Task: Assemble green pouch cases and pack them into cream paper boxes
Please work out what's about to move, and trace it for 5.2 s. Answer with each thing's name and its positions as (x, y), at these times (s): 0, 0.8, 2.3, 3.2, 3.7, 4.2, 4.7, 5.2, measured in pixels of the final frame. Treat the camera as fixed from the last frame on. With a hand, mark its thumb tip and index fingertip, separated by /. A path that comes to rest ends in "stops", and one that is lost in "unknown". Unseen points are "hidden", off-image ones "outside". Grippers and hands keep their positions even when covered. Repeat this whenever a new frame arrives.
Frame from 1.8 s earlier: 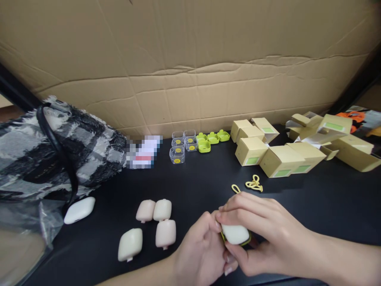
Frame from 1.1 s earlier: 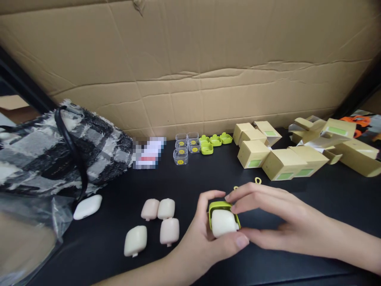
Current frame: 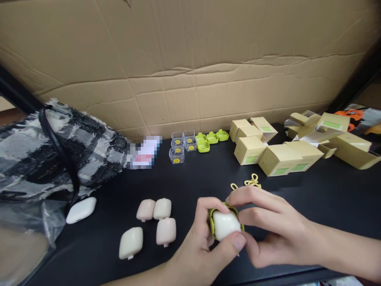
green case lid: (225, 218) (280, 197) (243, 225) (226, 207) (209, 166) (204, 168) stops
cream rounded pod: (226, 225) (253, 189) hidden hidden hidden hidden hidden hidden
clear case base with yellow sticker: (177, 156) (177, 156) (232, 236) (226, 221) (209, 175) (204, 175) stops
yellow hanging loop: hidden hidden (243, 213) (225, 206) (213, 182) (204, 162) stops
cream paper box: (264, 129) (264, 129) (264, 129) (264, 129) (261, 125) (271, 114) (231, 167) (219, 193)
left hand: (242, 238)/(226, 218) (251, 252)/(235, 188) (238, 247)/(222, 208) (215, 223)/(226, 201) (200, 176)/(207, 165) (238, 229)/(258, 201) (222, 208)/(198, 168) (216, 200)/(196, 176)
right hand: (243, 227)/(237, 232) (254, 207)/(245, 174) (250, 234)/(224, 216) (279, 150)/(268, 146) (261, 124)/(261, 120) (270, 108)/(280, 91) (246, 193)/(241, 163) (248, 277)/(227, 187)

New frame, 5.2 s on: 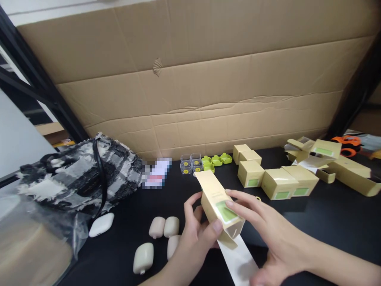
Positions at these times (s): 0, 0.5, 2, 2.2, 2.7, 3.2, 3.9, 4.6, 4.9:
green case lid: (209, 187) (209, 187) (209, 187) (209, 185) (224, 200) (237, 225) (240, 237) hidden hidden
clear case base with yellow sticker: (210, 194) (210, 194) (210, 194) (209, 194) (221, 216) (230, 240) hidden hidden hidden
yellow hanging loop: (210, 183) (210, 183) (210, 183) (210, 183) (233, 189) (247, 229) hidden hidden hidden
cream paper box: (223, 211) (225, 213) (249, 256) (240, 256) (246, 248) (249, 248) (251, 242) (249, 240) (248, 239)
left hand: (219, 214)/(204, 195) (227, 230)/(210, 197) outside/(237, 237) outside/(236, 238) (243, 272)/(217, 233) (239, 268)/(220, 232) (243, 278)/(227, 230) (249, 285)/(235, 231) (246, 281)/(232, 223)
right hand: outside/(228, 205) (248, 260)/(231, 249) (219, 182)/(216, 175) (209, 185)/(210, 183) (234, 192)/(229, 192) (249, 230)/(246, 235) (249, 228)/(239, 225) (250, 232)/(238, 224) (241, 225)/(236, 225)

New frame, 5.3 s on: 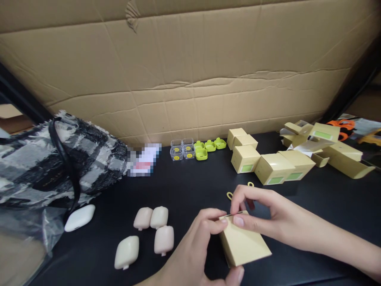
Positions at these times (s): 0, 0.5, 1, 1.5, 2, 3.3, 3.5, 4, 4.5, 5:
cream paper box: (244, 239) (270, 159) (262, 142) stops
green case lid: (201, 155) (201, 155) (201, 155) (198, 154) (207, 221) (224, 213) (225, 214) (226, 218) (221, 211) (228, 218)
yellow hanging loop: (230, 196) (230, 196) (230, 196) (230, 196) hidden (224, 211) (222, 211) (225, 212) (231, 200) (231, 208)
left hand: (235, 271)/(233, 227) (232, 278)/(218, 230) (228, 270)/(229, 235) (226, 265)/(230, 239) (205, 204)/(214, 199) (221, 216)/(225, 208) (223, 219)/(226, 210) (225, 222)/(227, 213) (220, 216)/(220, 204) (227, 223)/(228, 217)
right hand: (233, 220)/(237, 222) (276, 162)/(269, 138) (259, 135)/(260, 134) (203, 158)/(202, 152) (225, 221)/(219, 220) (233, 216)/(227, 217) (235, 216)/(226, 213) (234, 218)/(227, 214) (235, 204)/(227, 200) (235, 214)/(227, 214)

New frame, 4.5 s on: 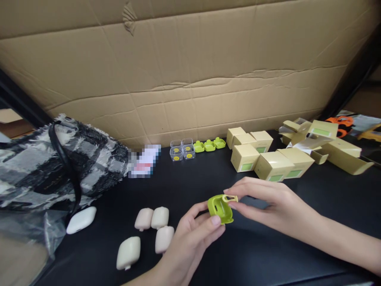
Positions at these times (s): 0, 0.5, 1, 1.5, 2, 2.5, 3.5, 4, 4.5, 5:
green case lid: (220, 210) (227, 216) (232, 217) (232, 232) (243, 255) (229, 241) (232, 261) (214, 244) stops
yellow hanging loop: (230, 199) (230, 207) (231, 216) (231, 226) (229, 231) (226, 236) (229, 244) hidden hidden hidden
pink rounded pod: (164, 239) (164, 239) (164, 239) (164, 239) (164, 239) (164, 239) (189, 201) (222, 227) (225, 232) (228, 237)
left hand: (220, 216)/(219, 204) (227, 222)/(228, 216) (227, 220)/(228, 219) (237, 237)/(234, 231) (244, 253)/(225, 242) (231, 240)/(233, 228) (221, 230)/(241, 232) (210, 215)/(239, 231) (214, 218)/(236, 217) (216, 228)/(233, 227)
right hand: (234, 202)/(226, 199) (234, 213)/(227, 213) (236, 216)/(229, 218) (240, 268)/(218, 209) (247, 285)/(228, 237) (252, 256)/(210, 219) (192, 220)/(185, 197) (230, 241)/(213, 225) (229, 242)/(210, 226) (225, 253)/(212, 226)

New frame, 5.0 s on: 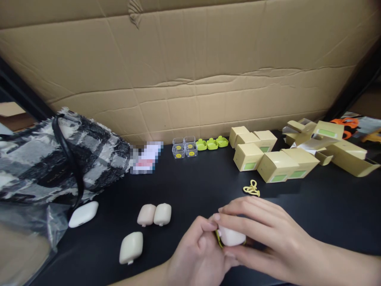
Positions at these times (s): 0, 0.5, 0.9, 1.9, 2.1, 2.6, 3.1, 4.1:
green case lid: (221, 239) (229, 253) (228, 251) (246, 190) (243, 189) (251, 175) (228, 205) (226, 209)
yellow hanging loop: hidden hidden hidden hidden hidden (264, 179) (229, 200) (227, 204)
pink rounded pod: (232, 234) (240, 249) (238, 245) (248, 187) (234, 189) (240, 177) hidden hidden
clear case base with yellow sticker: (191, 151) (191, 151) (191, 151) (191, 151) (192, 152) (216, 193) (221, 218) (226, 223)
left hand: (221, 225)/(239, 225) (229, 239)/(228, 238) (228, 236)/(230, 235) (207, 177)/(209, 166) (200, 152)/(201, 145) (218, 204)/(220, 201) (232, 225)/(217, 200) (229, 226)/(228, 202)
right hand: (229, 250)/(217, 223) (237, 248)/(227, 245) (241, 248)/(231, 246) (238, 205)/(243, 182) (235, 207)/(235, 180) (242, 193)/(242, 167) (235, 218)/(219, 196) (281, 132)/(276, 137)

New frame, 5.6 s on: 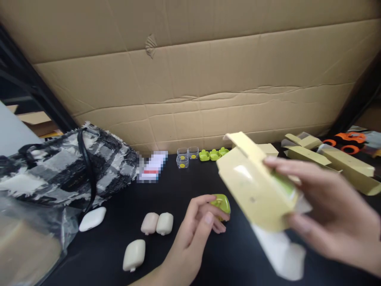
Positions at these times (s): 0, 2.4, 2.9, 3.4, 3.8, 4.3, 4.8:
cream paper box: (262, 187) (230, 220) (229, 219) (230, 224) (228, 226) (234, 234) (246, 260)
left hand: (210, 212)/(217, 202) (234, 247)/(221, 201) (233, 246)/(221, 199) (242, 254)/(223, 204) (238, 254)/(227, 211) outside/(231, 217) (236, 278)/(238, 256)
right hand: (283, 206)/(281, 168) (273, 256)/(248, 261) (262, 256)/(249, 261) (256, 264)/(250, 266) (255, 265)/(251, 273) (275, 273)/(252, 275) (226, 204)/(221, 190)

